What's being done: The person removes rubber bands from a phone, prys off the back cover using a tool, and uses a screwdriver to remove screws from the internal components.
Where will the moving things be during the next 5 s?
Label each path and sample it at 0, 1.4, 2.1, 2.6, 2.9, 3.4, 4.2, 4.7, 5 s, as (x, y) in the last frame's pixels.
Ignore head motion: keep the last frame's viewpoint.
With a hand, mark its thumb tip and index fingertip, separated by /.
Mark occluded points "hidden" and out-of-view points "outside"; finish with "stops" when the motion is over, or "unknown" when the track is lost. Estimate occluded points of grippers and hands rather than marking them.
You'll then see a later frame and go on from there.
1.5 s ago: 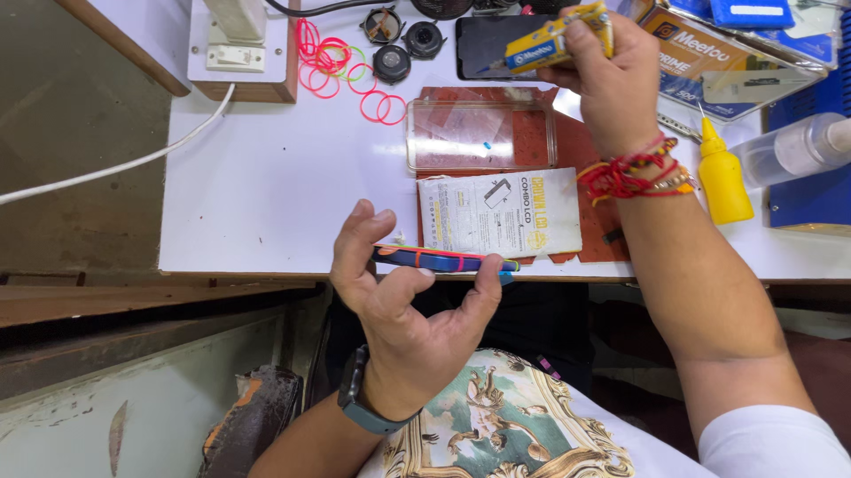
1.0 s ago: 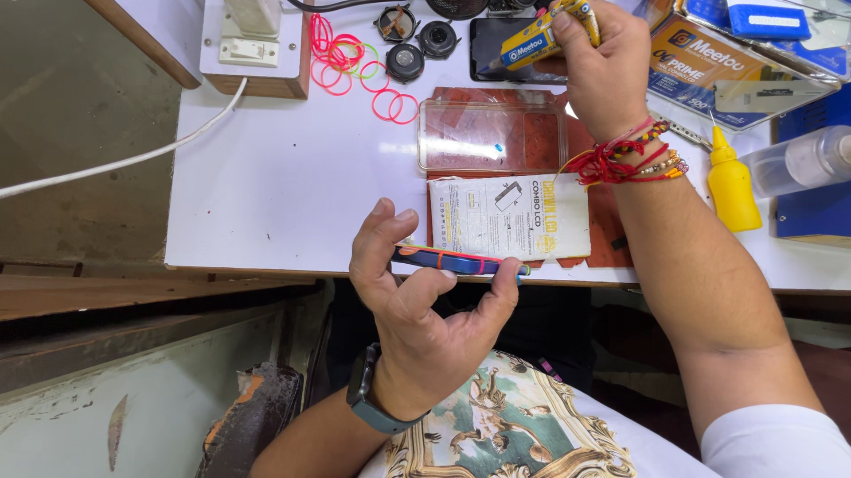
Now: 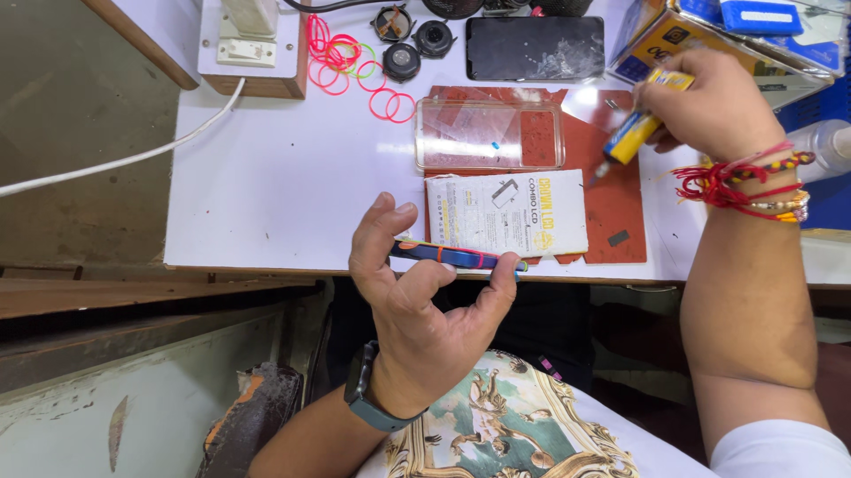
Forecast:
yellow and blue glue tube: (638, 125) (656, 163) stops
blue phone wrapped in rubber bands: (457, 256) (445, 251) (440, 251) (437, 251) (439, 250) (438, 248) (439, 250) stops
black plastic sheet with gold lettering: (535, 49) (679, 56) (633, 265) (629, 270) (631, 281) (603, 322) (635, 311) (623, 310) (632, 292)
left hand: (506, 260)/(441, 265) (498, 254)/(427, 246) stops
right hand: (645, 94)/(652, 86) (761, 56)/(735, 75) (705, 263)/(767, 255) (692, 269)/(759, 280) (687, 280)/(759, 290) (676, 360)/(722, 326) (757, 351)/(706, 290) (746, 348)/(699, 297) (750, 306)/(722, 282)

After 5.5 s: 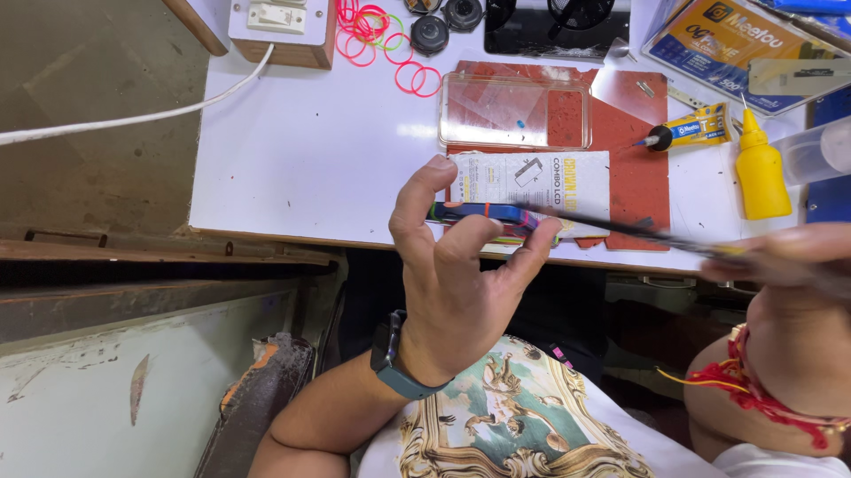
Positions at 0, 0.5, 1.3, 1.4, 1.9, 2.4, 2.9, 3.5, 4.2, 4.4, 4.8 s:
blue phone wrapped in rubber bands: (489, 218) (493, 221) (514, 224) (519, 226) (552, 234) (601, 240) (606, 240) (610, 244) (607, 241) (613, 234) (609, 225)
black plastic sheet with gold lettering: (685, 244) (654, 147) (634, 152) stops
left hand: (549, 229)/(490, 220) (550, 230)/(489, 231) (530, 249)/(482, 197) (530, 244)/(497, 204) (564, 249)/(515, 214) (623, 246)/(595, 218) (632, 248)/(610, 223) (636, 253)/(610, 226) (629, 247)/(598, 221) (627, 245)/(592, 211) (626, 236)/(590, 204)
right hand: (743, 286)/(796, 267) (694, 168)/(756, 122) (552, 240)/(552, 205) (556, 244)/(558, 207) (606, 233)/(594, 198) (631, 242)/(624, 200) (642, 247)/(631, 208) (650, 245)/(630, 207) (645, 240)/(635, 197) (659, 221)/(662, 191) (631, 233)/(655, 217)

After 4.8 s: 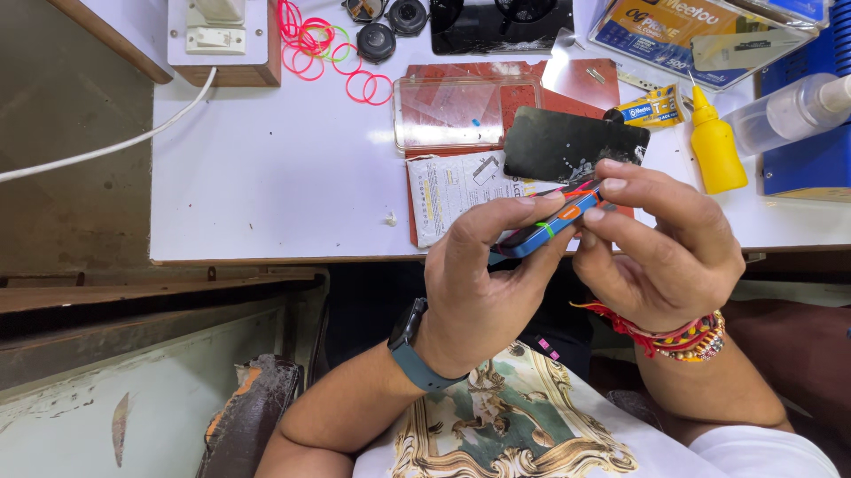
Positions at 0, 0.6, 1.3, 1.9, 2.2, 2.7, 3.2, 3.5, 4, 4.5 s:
blue phone wrapped in rubber bands: (553, 222) (561, 215) (558, 218) (558, 216) (562, 217) (566, 228) (562, 220) (563, 240) (836, 203) (834, 186)
left hand: (571, 231)/(527, 205) (561, 227)/(539, 196) (563, 230)/(538, 200) (562, 226)/(537, 200) (565, 230)/(537, 199) (575, 243)/(546, 210) (570, 235)/(531, 205) (536, 208)/(535, 184) (584, 258)/(596, 234) (585, 266)/(593, 255)
right hand: (578, 227)/(597, 209) (572, 223)/(585, 221) (573, 223)/(585, 218) (578, 213)/(587, 210) (603, 191)/(624, 174) (622, 215)/(613, 163) (660, 192)/(634, 141) (564, 282)/(555, 254) (833, 258)/(791, 246) (825, 240)/(793, 229)

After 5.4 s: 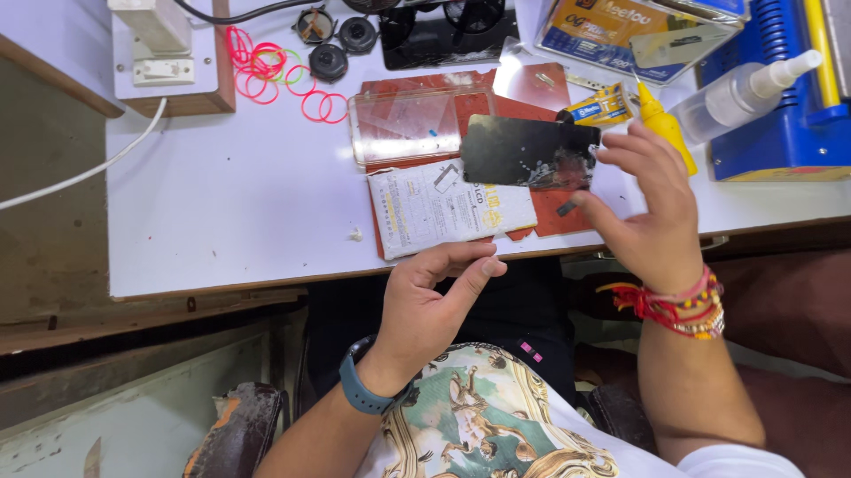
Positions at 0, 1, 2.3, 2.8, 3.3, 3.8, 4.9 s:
black plastic sheet with gold lettering: (531, 153) (515, 181) (451, 104) stops
plain blue smartphone: hidden hidden outside outside (687, 37) (481, 284) (439, 335)
left hand: (489, 267)/(494, 251) (433, 257)/(433, 244) (444, 275)/(448, 259) (438, 280)/(443, 267) (436, 274)/(441, 249) (445, 295)/(473, 273) (447, 289)/(467, 276)
right hand: (581, 199)/(608, 152) (520, 230)/(512, 152) (645, 88)/(656, 64) (650, 54)/(665, 3) (770, 47)/(749, 49) (524, 290)/(513, 213) (499, 273)/(538, 278)

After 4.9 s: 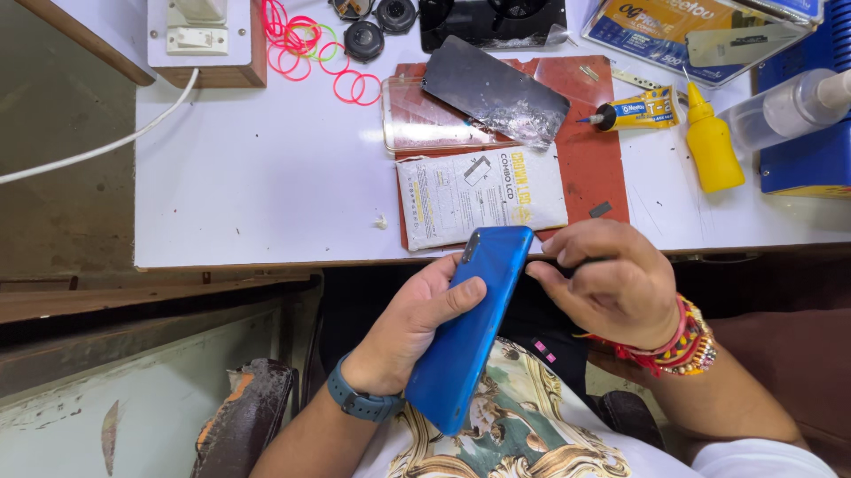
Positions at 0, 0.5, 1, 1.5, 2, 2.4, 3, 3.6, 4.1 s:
plain blue smartphone: (469, 328) (457, 304) (448, 279) (428, 268) (406, 266) (411, 271) (377, 264) (385, 267) (440, 295)
wooden drawer with orange lining: hidden hidden hidden (443, 263) (433, 288) (428, 327) stops
red and silver tweezers: hidden hidden hidden hidden hidden (547, 270) (529, 274) (554, 291) (578, 290)
left hand: (479, 281)/(496, 269) (461, 268)/(467, 242) (440, 256)/(447, 233) (410, 247)/(418, 223) (384, 246)/(393, 219) (392, 246)/(399, 222) (361, 244)/(364, 228) (377, 249)/(371, 231) (439, 274)/(444, 254)
right hand: (533, 269)/(576, 277) (607, 216)/(604, 193) (531, 307)/(525, 284) (532, 270)/(520, 250) (532, 288)/(528, 274) (538, 358)/(525, 346) (517, 282)/(531, 275) (551, 302)/(557, 289) (554, 292)/(556, 283)

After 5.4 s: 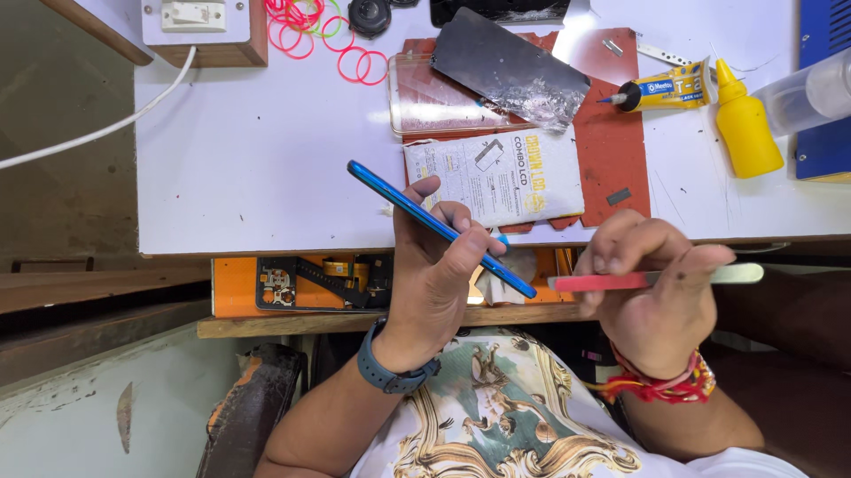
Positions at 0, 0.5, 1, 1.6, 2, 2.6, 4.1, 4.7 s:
plain blue smartphone: (441, 228) (439, 226) (436, 225) (433, 223) (448, 226) (427, 144) (429, 158) (485, 223)
red and silver tweezers: (652, 279) (612, 302) (610, 302) (600, 304) (597, 265) (617, 168) hidden (612, 185)
left hand: (480, 238)/(438, 181) (485, 234)/(436, 176) (489, 239)/(434, 177) (490, 240)/(430, 190) (506, 254)/(446, 193) (489, 169)/(426, 139) (453, 152)/(421, 129) (495, 207)/(501, 190)
right hand: (715, 251)/(614, 278) (557, 289)/(585, 277) (556, 293)/(577, 285) (544, 290)/(565, 289) (563, 277)/(576, 263) (576, 151)/(587, 176) (543, 167)/(535, 156) (503, 306)/(561, 312)

